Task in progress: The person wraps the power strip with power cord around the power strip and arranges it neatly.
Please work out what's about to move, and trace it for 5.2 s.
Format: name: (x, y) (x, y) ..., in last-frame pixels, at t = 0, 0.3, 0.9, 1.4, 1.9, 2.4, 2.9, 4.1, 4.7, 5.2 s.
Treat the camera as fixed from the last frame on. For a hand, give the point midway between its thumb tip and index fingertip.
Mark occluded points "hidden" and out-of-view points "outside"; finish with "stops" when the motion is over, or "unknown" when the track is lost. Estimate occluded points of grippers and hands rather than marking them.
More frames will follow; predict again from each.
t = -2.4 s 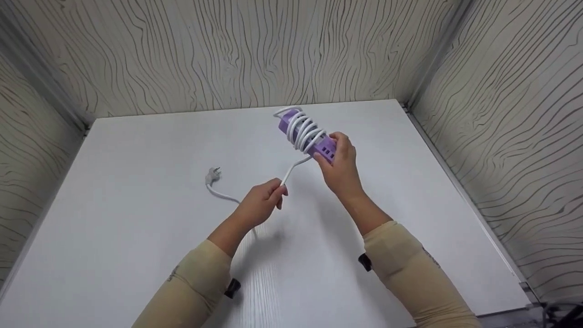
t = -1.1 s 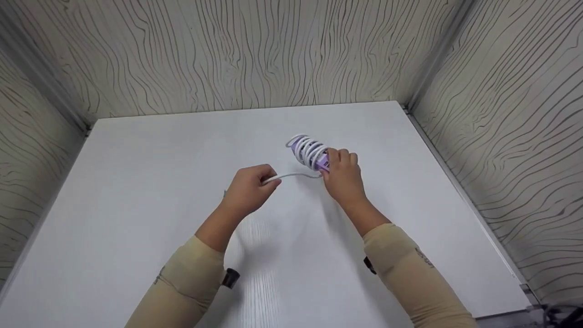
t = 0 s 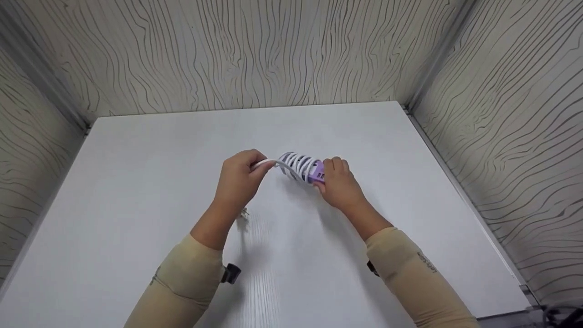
purple power strip with white cord: (302, 168) (305, 165) (301, 177) (287, 210) (283, 227) (273, 205) (276, 156) (293, 130) (303, 125) (306, 131)
left hand: (278, 173) (278, 174) (279, 167) (281, 160) (270, 156) (275, 157) (274, 159) (285, 179) (281, 187) (285, 198)
right hand: (328, 181) (331, 180) (326, 186) (312, 210) (305, 223) (299, 203) (302, 167) (320, 146) (327, 141) (328, 148)

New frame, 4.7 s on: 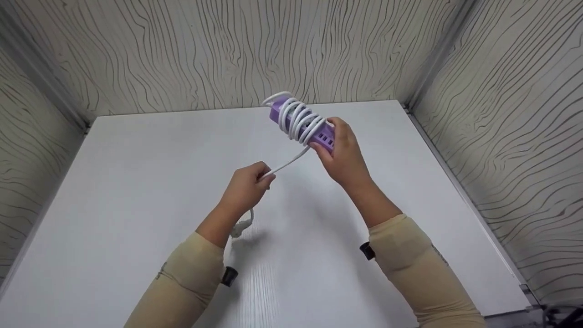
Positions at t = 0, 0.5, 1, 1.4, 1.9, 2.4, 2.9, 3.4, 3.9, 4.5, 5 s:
purple power strip with white cord: (303, 124) (306, 131) (313, 142) (306, 152) (295, 180) (282, 202) (277, 220) (273, 209) (272, 174) (279, 173) (270, 193)
left hand: (281, 186) (285, 198) (283, 204) (293, 202) (292, 187) (280, 172) (280, 172) (280, 174) (291, 197) (302, 208) (300, 224)
right hand: (327, 140) (328, 147) (334, 157) (327, 167) (313, 186) (308, 204) (306, 217) (310, 208) (308, 187) (306, 187) (296, 204)

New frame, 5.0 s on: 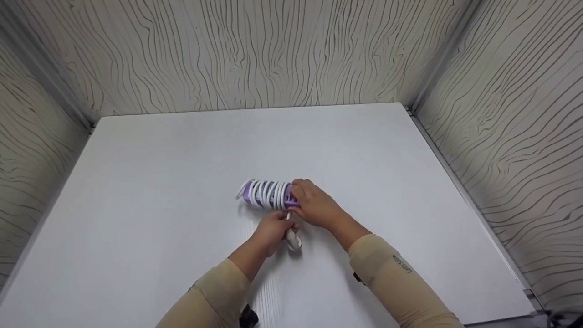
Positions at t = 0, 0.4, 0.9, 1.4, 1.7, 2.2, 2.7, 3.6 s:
purple power strip with white cord: (272, 194) (274, 200) (274, 200) (274, 196) (278, 195) (279, 192) (287, 187) hidden
left hand: (302, 226) (302, 232) (288, 237) (277, 218) stops

